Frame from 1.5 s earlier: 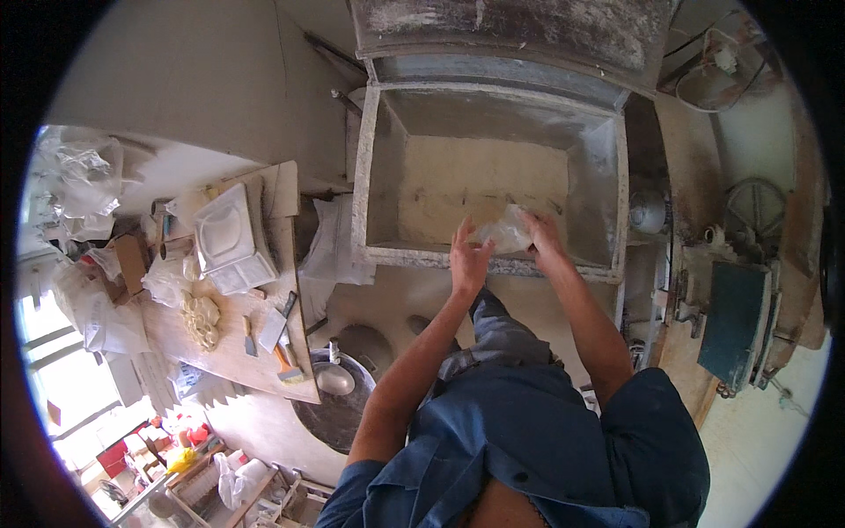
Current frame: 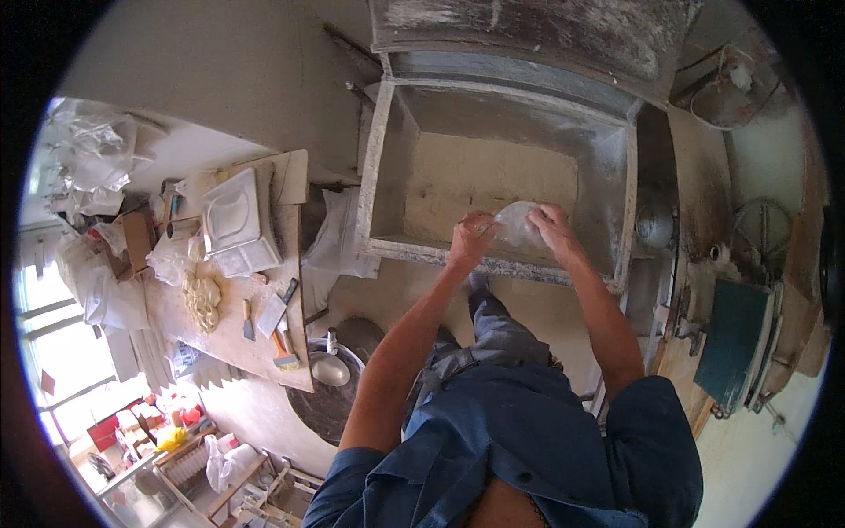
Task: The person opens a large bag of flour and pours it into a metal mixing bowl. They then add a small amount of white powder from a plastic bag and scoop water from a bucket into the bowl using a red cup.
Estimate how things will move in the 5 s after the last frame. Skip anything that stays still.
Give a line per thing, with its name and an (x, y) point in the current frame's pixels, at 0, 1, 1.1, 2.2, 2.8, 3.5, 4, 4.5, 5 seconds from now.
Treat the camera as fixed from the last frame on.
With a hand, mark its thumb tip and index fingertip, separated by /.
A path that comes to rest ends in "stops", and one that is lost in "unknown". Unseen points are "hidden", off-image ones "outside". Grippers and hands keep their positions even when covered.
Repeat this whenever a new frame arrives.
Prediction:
clear plastic bag for white powder: (516, 224) (504, 216) (507, 216) (512, 219) (496, 207) (532, 207) (559, 203) (551, 229) (514, 189)
small plastic bag with yellowish contents: hidden hidden hidden hidden hidden (197, 191) (197, 191) (197, 191) (180, 204)
left hand: (496, 232)/(492, 224) (464, 220)/(463, 211) (465, 221)/(464, 213) (493, 220)/(490, 213) (471, 221)/(467, 222) (440, 256)/(438, 249) (349, 329)/(348, 325) (204, 233)/(196, 236) (158, 216)/(166, 214)
right hand: (531, 213)/(530, 219) (527, 208)/(528, 203) (529, 206)/(530, 203) (516, 194)/(526, 194) (530, 221)/(527, 203) (541, 211)/(547, 214) (558, 174)/(559, 175) (524, 192)/(534, 200) (499, 155)/(520, 159)

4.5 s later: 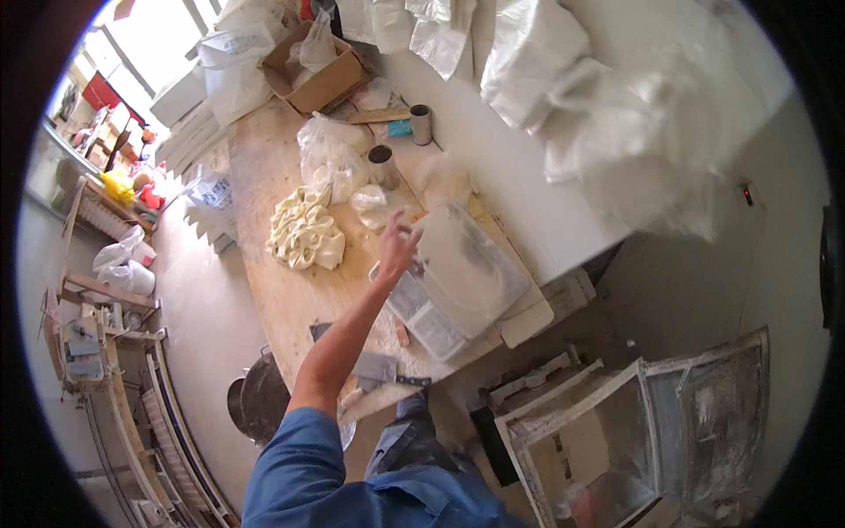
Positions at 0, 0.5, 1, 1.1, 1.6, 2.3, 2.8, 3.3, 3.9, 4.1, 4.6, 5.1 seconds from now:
clear plastic bag for white powder: (570, 502) (599, 486) (477, 210) (462, 174) (443, 174) stops
small plastic bag with yellowish contents: (445, 180) (436, 175) (323, 272) (329, 284) (344, 302) (333, 306) (331, 321) stops
small plastic bag with white contents: (346, 176) (346, 176) (346, 176) (346, 176) (347, 182) (364, 309) (372, 313) stops
left hand: (419, 232)/(403, 214) (407, 142)/(414, 155) (315, 255)/(324, 267) (314, 274)/(322, 286) (346, 322)/(345, 326) (339, 326)/(339, 315) (318, 443)/(316, 432) (318, 524)/(315, 515) outside outside outside outside
right hand: (593, 483)/(589, 489) (628, 485)/(628, 490) (498, 178)/(513, 182) (477, 143)/(491, 137) (348, 180)/(356, 170) (374, 310)/(373, 303) (443, 442)/(444, 438) (444, 483)/(445, 478) (378, 506)/(385, 505) (353, 498)/(357, 497) (248, 504)/(249, 500) (268, 479)/(273, 480)

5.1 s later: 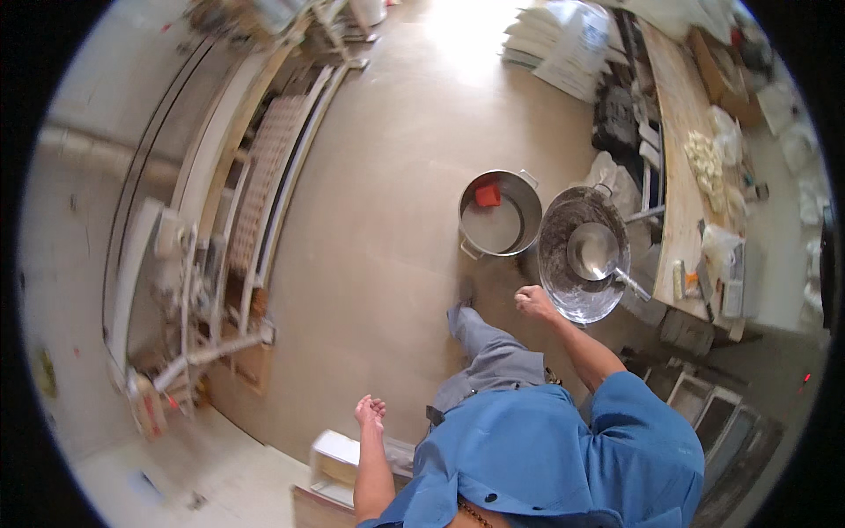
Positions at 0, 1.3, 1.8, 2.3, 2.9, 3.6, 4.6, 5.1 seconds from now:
steel pot with two handles: (500, 214) (487, 218) (456, 250) (452, 351) (577, 467) (731, 465) (757, 434) (747, 437)
red plastic cup: (487, 195) (487, 195) (455, 231) (437, 326) (566, 447) (729, 454) (753, 424) (723, 428)
left hand: (368, 396)/(368, 395) (526, 181)/(516, 183) (483, 194)/(471, 195) (509, 289)/(493, 286) (635, 404)/(626, 405) (774, 399)/(767, 406) (776, 387)/(768, 389) (776, 385)/(770, 383)
right hand: (518, 298)/(517, 301) (463, 272)/(460, 266) (440, 312)/(436, 307) (414, 412)/(413, 407) (523, 521)/(518, 516) (697, 516)/(692, 511) (725, 414)/(723, 413) (725, 430)/(722, 431)

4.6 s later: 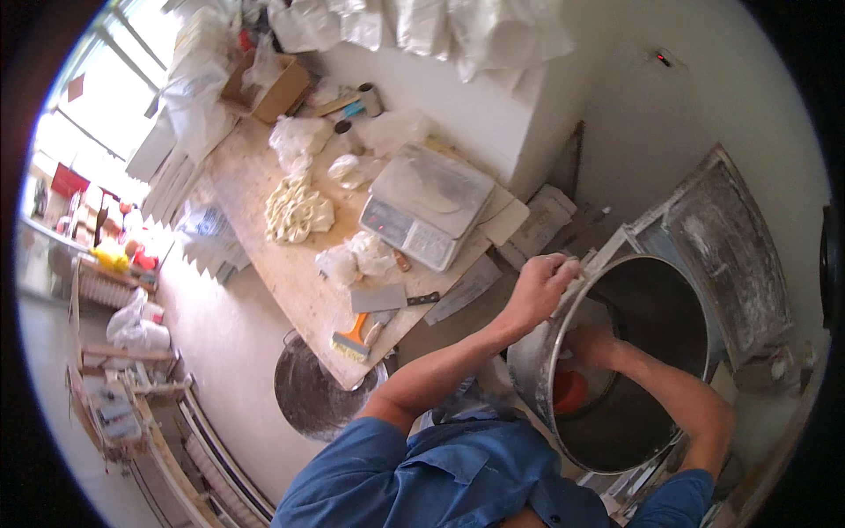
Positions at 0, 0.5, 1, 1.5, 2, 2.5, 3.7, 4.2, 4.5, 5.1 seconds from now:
steel pot with two handles: (621, 363) (620, 365) (613, 352) (620, 360) (608, 350) (553, 324) (590, 342) (613, 353) (602, 348) (567, 336)
red plastic cup: (568, 391) (574, 385) (595, 331) (559, 338) (618, 350) (749, 368) (645, 335) (568, 337) (582, 344) (748, 372)
left hand: (574, 261)/(568, 279) (572, 256)/(564, 264) (556, 244)/(551, 259) (566, 251)/(555, 255) (552, 245)/(545, 249) (515, 225)/(498, 230) (521, 227)/(522, 227) (538, 235)/(539, 232) (530, 234)/(529, 230) (518, 231)/(519, 240)
right hand: (561, 361)/(566, 353) (596, 362)/(597, 360) (591, 340)/(601, 327) (578, 331)/(587, 329) (634, 337)/(646, 351) (751, 357)/(750, 373) (651, 347)/(657, 346) (574, 329)/(579, 321) (600, 332)/(609, 341) (751, 361)/(745, 373)

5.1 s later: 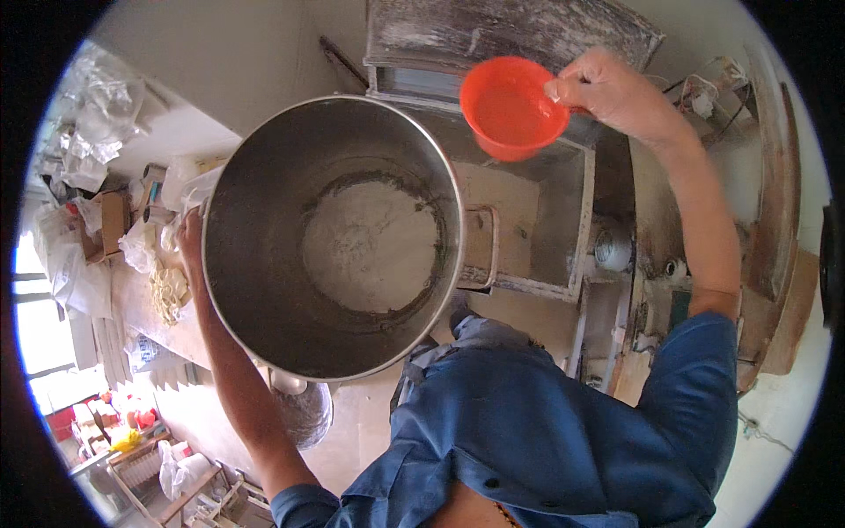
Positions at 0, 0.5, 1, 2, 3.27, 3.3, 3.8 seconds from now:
steel pot with two handles: (335, 238) (331, 243) (351, 232) (360, 222) (354, 230) stops
red plastic cup: (514, 107) (525, 145) (294, 181) (311, 244) (380, 90) (338, 117) (315, 229)
right hand: (546, 91)/(568, 115) (513, 174)/(513, 173) (320, 205)/(337, 189) (329, 222)/(352, 226) (404, 138)/(425, 128) (363, 164)/(387, 150) (323, 248)/(324, 239)

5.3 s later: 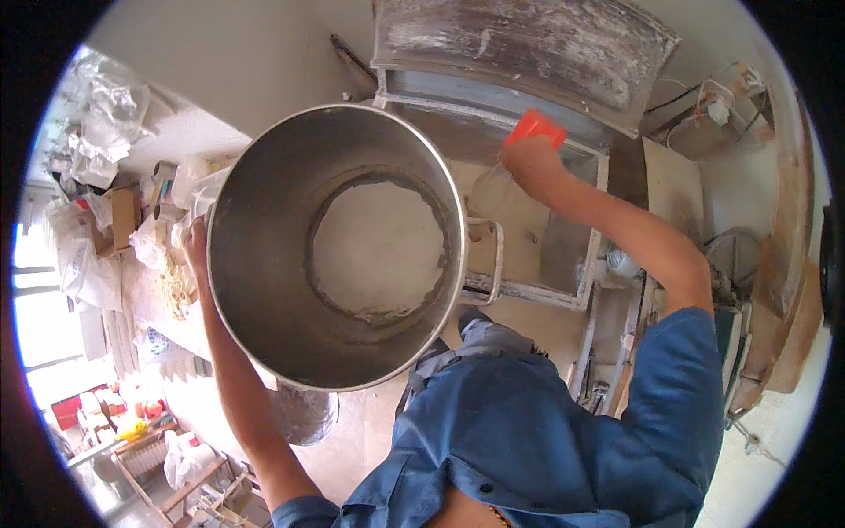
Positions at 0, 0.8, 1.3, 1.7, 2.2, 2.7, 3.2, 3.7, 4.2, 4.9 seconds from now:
steel pot with two handles: (338, 248) (353, 232) (362, 230) (360, 231) (341, 240) (364, 230) (352, 232) (364, 228) (358, 228) (351, 235)
red plastic cup: (535, 133) (326, 213) (339, 248) (350, 182) (518, 169) (435, 69) (323, 216) (335, 260) (362, 172) (546, 103)
left hand: (200, 218)/(220, 219) (214, 204)/(227, 198) (214, 205)/(226, 199) (209, 209)/(218, 202) (204, 217)/(215, 211) (215, 206)/(223, 200) (214, 204)/(227, 198) (215, 202)/(225, 195) (209, 211)/(218, 203) (206, 218)/(217, 209)
right hand: (521, 167)/(521, 169) (336, 244)/(341, 242) (351, 227)/(366, 228) (386, 153)/(415, 172) (521, 158)/(525, 149) (440, 116)/(458, 115) (340, 244)/(345, 238) (346, 240)/(361, 243) (404, 142)/(445, 165) (526, 134)/(526, 133)

